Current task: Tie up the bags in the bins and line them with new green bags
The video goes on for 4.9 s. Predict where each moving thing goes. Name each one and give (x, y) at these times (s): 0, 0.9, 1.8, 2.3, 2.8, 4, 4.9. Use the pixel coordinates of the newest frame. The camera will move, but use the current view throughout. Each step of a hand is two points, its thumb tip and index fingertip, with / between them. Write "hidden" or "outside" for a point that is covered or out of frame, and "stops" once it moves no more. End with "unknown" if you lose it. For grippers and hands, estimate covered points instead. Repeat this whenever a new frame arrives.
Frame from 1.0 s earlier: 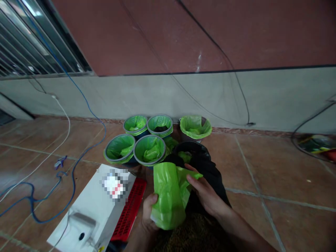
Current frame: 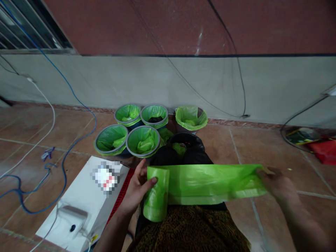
roll of green bags: (156, 194) (160, 195) (174, 197) (177, 198) (178, 198) (181, 200) (181, 198)
new green plastic bag: (215, 183) (197, 184) (201, 188) (206, 191) (203, 191) (205, 194) (207, 188)
left hand: (154, 179)/(146, 159) (157, 178)/(164, 171) (183, 169)/(187, 165) (191, 173)/(192, 178) (197, 172)/(194, 177) (198, 171)/(195, 175) (202, 183)/(198, 178)
right hand: (252, 166)/(261, 165) (204, 167)/(196, 162) (199, 167)/(197, 169) (199, 175)/(196, 171) (197, 171)/(199, 175) (198, 170)/(199, 173) (204, 180)/(204, 180)

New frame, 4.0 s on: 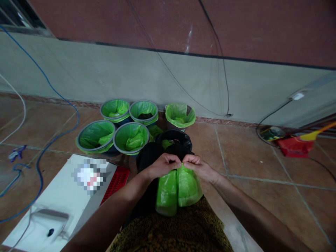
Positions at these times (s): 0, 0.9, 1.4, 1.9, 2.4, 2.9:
new green plastic bag: (189, 186) (191, 181) (190, 181) (191, 180) (194, 181) (196, 184)
left hand: (184, 166)/(181, 169) (187, 177)/(184, 172) (184, 172)/(181, 174) (189, 177)/(183, 172) (189, 183)/(184, 184) (190, 188)/(186, 180)
right hand: (183, 164)/(185, 168) (189, 173)/(189, 173) (188, 171)/(188, 173) (190, 179)/(184, 170) (190, 183)/(192, 181) (196, 189)/(188, 179)

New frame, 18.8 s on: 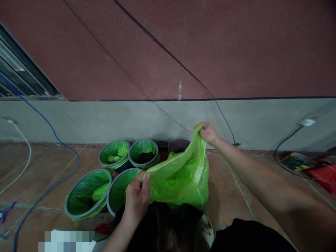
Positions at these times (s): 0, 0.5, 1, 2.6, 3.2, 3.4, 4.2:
new green plastic bag: (182, 176) (184, 150) (185, 156) hidden (183, 153) stops
left hand: (151, 174)/(155, 180) (163, 148)/(165, 154) (164, 144)/(164, 147) unknown
right hand: (199, 129)/(193, 129) (203, 138)/(199, 137) (205, 148)/(204, 150) unknown

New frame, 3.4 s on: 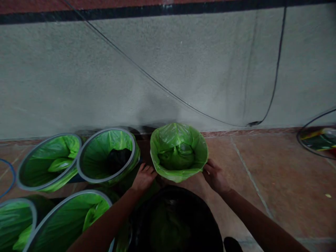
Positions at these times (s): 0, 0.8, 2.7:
new green plastic bag: (178, 152) (178, 150) (177, 165)
left hand: (152, 175)/(156, 175) (167, 174)/(162, 167) unknown

